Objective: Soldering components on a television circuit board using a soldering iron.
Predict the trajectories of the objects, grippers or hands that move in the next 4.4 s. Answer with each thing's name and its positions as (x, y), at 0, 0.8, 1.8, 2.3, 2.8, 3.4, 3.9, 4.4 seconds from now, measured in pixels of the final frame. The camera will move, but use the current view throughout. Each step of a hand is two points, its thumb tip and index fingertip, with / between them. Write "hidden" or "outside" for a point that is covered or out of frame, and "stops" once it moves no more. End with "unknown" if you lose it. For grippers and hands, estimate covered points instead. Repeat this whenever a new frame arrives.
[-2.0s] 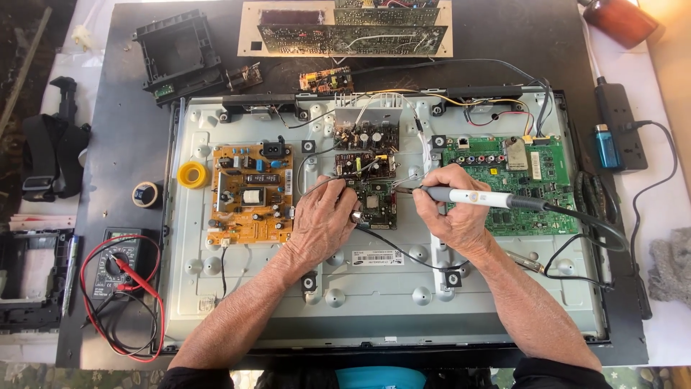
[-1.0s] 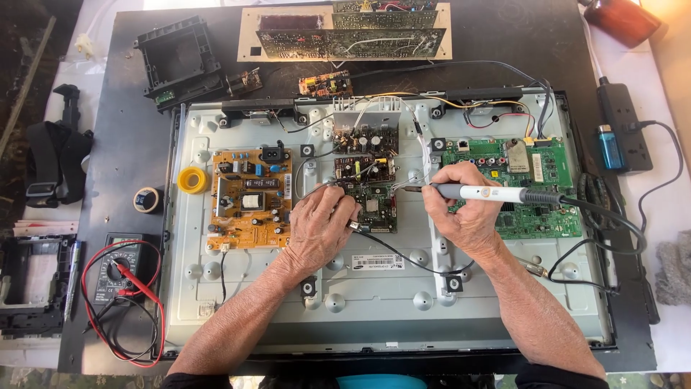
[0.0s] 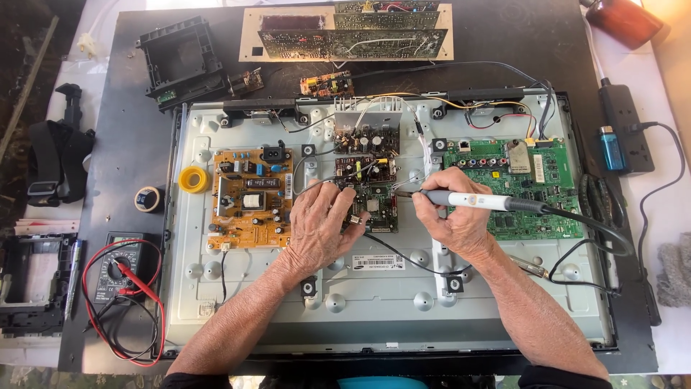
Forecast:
left hand: (364, 211)/(353, 197) (355, 223)/(356, 212) (350, 212)/(357, 198) (348, 213)/(360, 195) (352, 213)/(360, 193) (355, 214)/(362, 200) stops

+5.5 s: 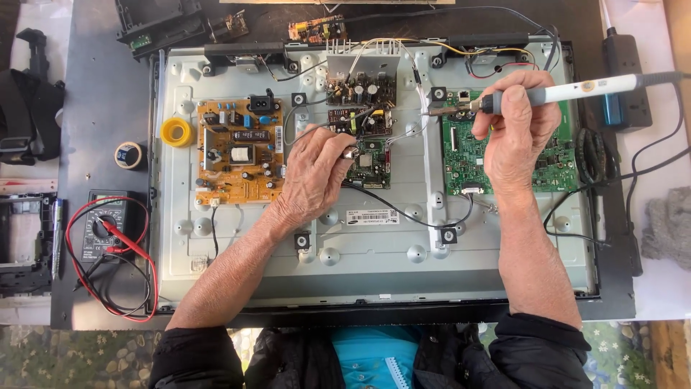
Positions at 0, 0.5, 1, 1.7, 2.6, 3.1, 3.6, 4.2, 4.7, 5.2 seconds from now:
white and grey soldering iron: (556, 93) (553, 97) (520, 105) (513, 118) (496, 118) (522, 118) (520, 124) (515, 125) (510, 125) (508, 125)
yellow lighter with metal top: (345, 155) (349, 137) (346, 153) (342, 175) (336, 169) (332, 166) (338, 169) (338, 172) (345, 174) (346, 173)
left hand: (349, 157)/(351, 142) (359, 142)/(359, 145) (354, 155)/(343, 174) (366, 166)/(354, 179) (360, 162)/(350, 168) (354, 158)/(345, 163) (361, 163)/(350, 167) (361, 168)/(352, 168) (368, 172)/(350, 171) (356, 163)/(350, 169)
right hand: (513, 86)/(500, 90) (517, 103)/(492, 90) (479, 106)/(469, 101) (470, 115)/(459, 118) (430, 123)/(447, 115) (460, 119)/(468, 114) (453, 123)/(466, 119) (448, 123)/(462, 123) (444, 123)/(458, 123) (442, 124)/(457, 122)

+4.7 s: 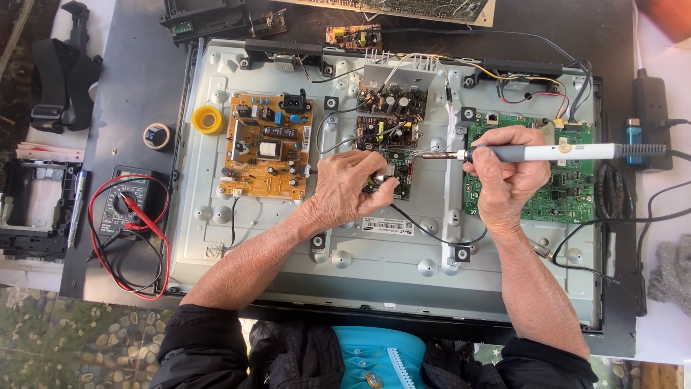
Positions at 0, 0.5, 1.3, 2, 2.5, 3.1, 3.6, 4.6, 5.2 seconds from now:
white and grey soldering iron: (543, 152) (540, 152) (539, 151) (526, 148) (532, 148) (538, 149) (552, 184) (600, 130) outside
yellow lighter with metal top: (374, 180) (373, 179) (375, 182) (486, 317) (401, 232) (311, 143) (327, 148) hidden hidden
left hand: (396, 181)/(378, 178) (384, 170)/(378, 176) (383, 173)/(389, 174) (490, 338)/(519, 294) unknown
right hand: (477, 143)/(490, 144) (475, 144)/(489, 143) (475, 141)/(488, 140) (472, 144)/(479, 140) (475, 142)/(483, 139) (480, 142)/(485, 138) (482, 157)/(499, 149) (555, 119)/(550, 128) (644, 138)/(640, 130)

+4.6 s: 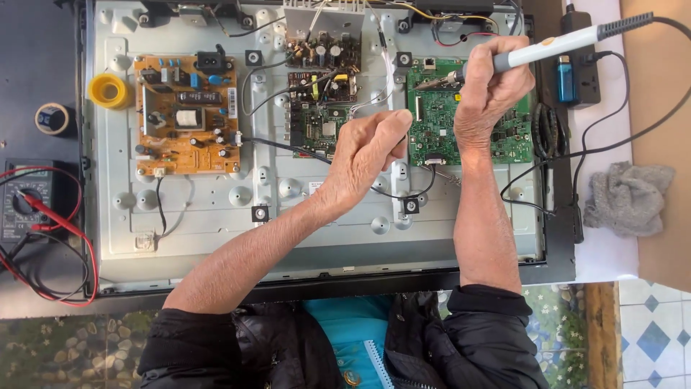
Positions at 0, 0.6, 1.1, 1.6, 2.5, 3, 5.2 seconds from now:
white and grey soldering iron: (528, 54) (627, 68) (618, 185) (647, 231) (537, 106) (532, 108) (508, 130)
left hand: (406, 117)/(387, 159) (404, 155)/(403, 189) (401, 162)/(398, 188) (394, 164)/(386, 193) (392, 220)/(379, 221) (383, 213)/(377, 215) unknown
right hand: (484, 48)/(481, 60) (566, 51)/(563, 45) (596, 166)/(597, 160) (631, 213)/(625, 201) (491, 92)/(495, 92) (489, 93)/(493, 92) (469, 114)/(481, 109)

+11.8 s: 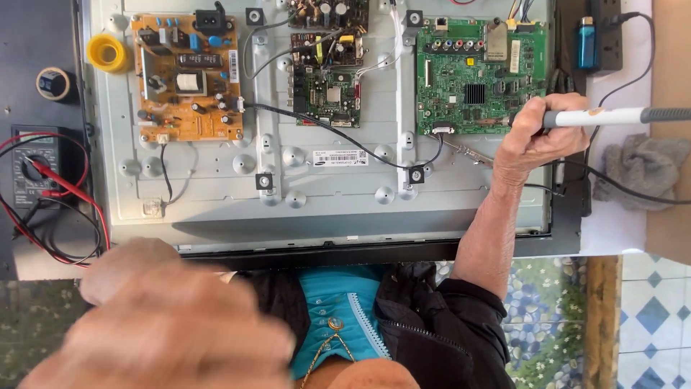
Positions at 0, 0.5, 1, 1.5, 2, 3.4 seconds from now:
white and grey soldering iron: (572, 119) (605, 132) (617, 125) (615, 117) (615, 115) (648, 23)
yellow lighter with metal top: hidden (361, 234) (366, 216) stops
left hand: (101, 259)/(97, 290) (380, 207)/(387, 199) (382, 187)/(385, 183) (374, 187)/(383, 180) (374, 187)/(382, 182) (370, 187)/(374, 184)
right hand: (540, 101)/(541, 115) (580, 106)/(573, 114) (591, 103)/(586, 111) (585, 96)/(579, 104) (584, 98)/(578, 105) outside

